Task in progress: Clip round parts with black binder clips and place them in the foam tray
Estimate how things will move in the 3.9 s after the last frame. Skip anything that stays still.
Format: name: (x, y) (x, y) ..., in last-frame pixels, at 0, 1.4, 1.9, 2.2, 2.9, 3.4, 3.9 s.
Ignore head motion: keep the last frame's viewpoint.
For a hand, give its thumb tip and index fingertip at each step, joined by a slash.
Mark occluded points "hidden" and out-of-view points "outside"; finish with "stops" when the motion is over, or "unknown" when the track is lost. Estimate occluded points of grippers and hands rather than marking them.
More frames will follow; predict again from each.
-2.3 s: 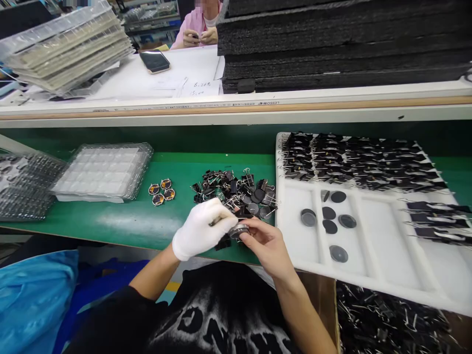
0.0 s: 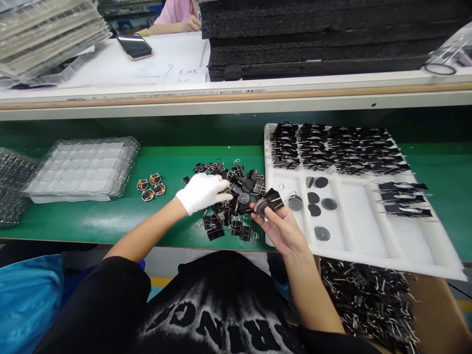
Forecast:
round part with dark disc cover: (261, 206) (245, 216) (244, 218) (260, 204) (259, 211) (275, 225) (433, 221)
black binder clip: (274, 200) (257, 209) (255, 210) (274, 198) (273, 210) (286, 227) (452, 224)
black binder clip: hidden (230, 211) (231, 214) (236, 208) (247, 211) (266, 223) (415, 220)
left hand: (230, 194)/(224, 187) (231, 219)/(216, 218) (229, 217)/(216, 219) (227, 218)/(215, 223) (240, 203)/(235, 229) (260, 226)/(261, 222) (270, 245)/(274, 240)
right hand: (265, 208)/(263, 204) (245, 221)/(244, 204) (247, 221)/(244, 213) (261, 206)/(262, 198) (254, 212)/(263, 205) (282, 233)/(277, 208) (437, 225)/(432, 221)

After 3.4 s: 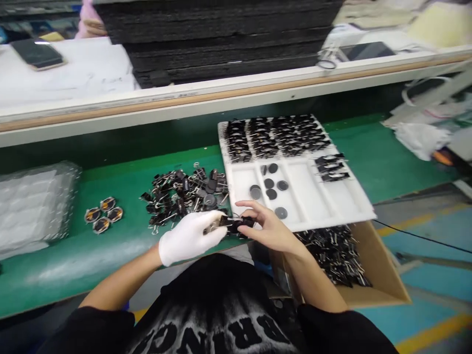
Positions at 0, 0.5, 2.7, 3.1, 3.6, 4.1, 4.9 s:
round part with dark disc cover: (237, 223) (353, 183) hidden hidden hidden hidden (332, 190)
round metal part with orange circuit: (114, 214) (114, 214) (122, 216) (124, 224) (157, 228) (175, 231) (203, 205)
dark gray disc: (280, 212) (280, 212) (248, 212) (145, 228) (162, 233) (177, 229) (204, 205)
black binder clip: (246, 222) (358, 183) hidden hidden hidden hidden (332, 191)
black binder clip: (229, 223) (342, 186) hidden hidden hidden hidden (325, 190)
left hand: (223, 228)/(225, 223) (236, 244)/(241, 237) (129, 218)/(119, 215) (133, 224)/(124, 219) (158, 232)/(159, 220) (180, 234)/(184, 219) (184, 195)/(180, 213)
right hand: (243, 229)/(236, 206) (354, 186)/(351, 183) (241, 221)/(244, 210) (144, 227)/(154, 218) (160, 230)/(163, 223) (182, 228)/(183, 224) (209, 200)/(204, 201)

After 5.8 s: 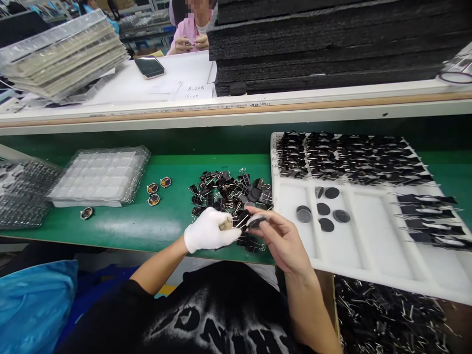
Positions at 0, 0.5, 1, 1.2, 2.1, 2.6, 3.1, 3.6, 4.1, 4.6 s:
round metal part with orange circuit: (256, 223) (243, 226) (233, 218) (215, 184) (210, 168) (209, 167) (202, 172) (202, 172) (196, 172) (187, 168)
dark gray disc: (256, 222) (244, 228) (233, 216) (215, 184) (210, 167) (209, 167) (202, 172) (201, 171) (195, 172) (186, 167)
black binder clip: (244, 220) (240, 213) (188, 173) (187, 175) (194, 175) (195, 175) (197, 175) (197, 175) (193, 174) (182, 170)
left hand: (235, 231)/(221, 233) (225, 196)/(237, 200) (177, 156)/(190, 174) (184, 152)/(188, 170) (187, 151)/(187, 151) (187, 155)/(188, 151) (185, 155)/(185, 154) (185, 154)/(186, 155) (182, 148)/(184, 153) (177, 164)/(178, 172)
right hand: (257, 223)/(250, 217) (243, 228)/(240, 221) (231, 219)/(226, 213) (213, 180)/(211, 176) (210, 175)/(206, 167) (211, 171)/(207, 167) (203, 177)/(203, 174) (200, 177)/(200, 173) (194, 178)/(203, 176) (202, 171)/(206, 175)

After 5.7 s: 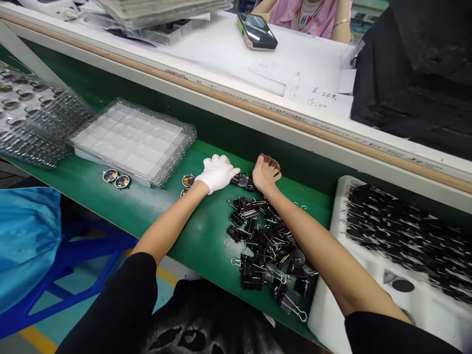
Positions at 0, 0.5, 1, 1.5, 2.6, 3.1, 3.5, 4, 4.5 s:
round metal part with orange circuit: (244, 181) (245, 182) (245, 181) (256, 178) outside outside outside stops
dark gray disc: (244, 180) (245, 181) (245, 180) (256, 177) outside outside outside stops
black binder clip: (237, 180) (238, 181) (239, 180) (244, 177) outside outside hidden hidden hidden
black binder clip: (251, 184) (252, 185) (252, 184) (267, 179) outside outside hidden hidden hidden
left hand: (238, 168)/(229, 173) (240, 169)/(230, 171) (241, 170)/(232, 173) (245, 162)/(241, 183) (347, 319)/(368, 311) (327, 289)/(335, 281) (274, 234)/(280, 224) (198, 198)/(198, 181) (215, 187)/(208, 175)
right hand: (263, 156)/(260, 158) (264, 157)/(261, 159) (261, 157)/(259, 160) (275, 193)/(270, 172) outside outside outside (364, 292)/(360, 277) (375, 304)/(376, 294)

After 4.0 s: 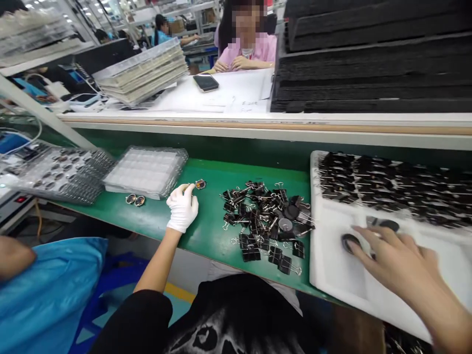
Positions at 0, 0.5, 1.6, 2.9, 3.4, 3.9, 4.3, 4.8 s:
round metal part with orange circuit: (200, 184) (203, 184) (310, 208) (332, 200) (332, 206) (342, 200) (318, 212) (308, 211)
dark gray disc: (351, 243) (348, 234) (311, 207) (334, 199) (334, 205) (344, 198) (319, 211) (308, 209)
black binder clip: hidden hidden hidden (313, 202) (315, 212) (352, 191) (322, 204) (317, 209)
black binder clip: hidden hidden hidden hidden hidden hidden (303, 196) (296, 205)
left hand: (195, 197)/(193, 185) (208, 187)/(202, 181) (289, 207)/(273, 203) (299, 207)/(280, 205) (305, 219)/(286, 215) (290, 189)/(274, 190) (302, 198)/(285, 206) (307, 222)/(279, 217)
right hand: (348, 239)/(346, 229) (347, 239)/(351, 233) (305, 202)/(302, 196) (330, 198)/(326, 193) (327, 209)/(317, 202) (345, 197)/(337, 191) (317, 212)/(307, 197) (307, 218)/(304, 206)

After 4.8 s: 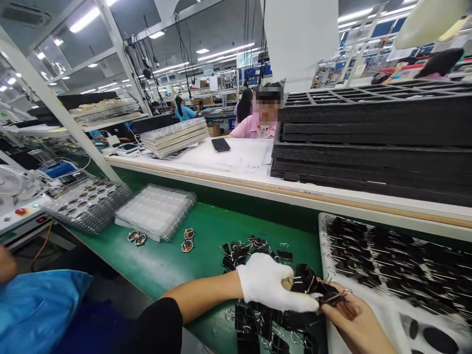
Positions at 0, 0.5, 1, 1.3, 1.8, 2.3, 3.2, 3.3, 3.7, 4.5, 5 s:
round metal part with orange circuit: (316, 292) (339, 277) (335, 282) (340, 290) (357, 319) (379, 341) outside hidden hidden hidden hidden
dark gray disc: (316, 289) (339, 276) (335, 281) (340, 289) (357, 315) (379, 337) outside hidden hidden hidden hidden
black binder clip: (327, 291) (353, 274) (339, 276) (344, 285) (360, 315) (375, 334) outside hidden hidden hidden hidden
black binder clip: (302, 280) (309, 281) (316, 284) (324, 292) (330, 314) (343, 331) outside hidden outside hidden hidden
left hand: (315, 309)/(283, 293) (310, 300)/(280, 289) (305, 299)/(283, 294) (312, 308)/(285, 297) (314, 291)/(312, 339) (330, 306)/(304, 338) outside/(341, 345) outside/(332, 332) (320, 353)/(320, 329) (263, 307)/(263, 292) (265, 311)/(266, 296)
right hand: (315, 302)/(312, 283) (335, 279)/(344, 281) (324, 283)/(329, 273) (326, 293)/(327, 277) (335, 314)/(350, 311) (341, 334)/(352, 316) outside unknown

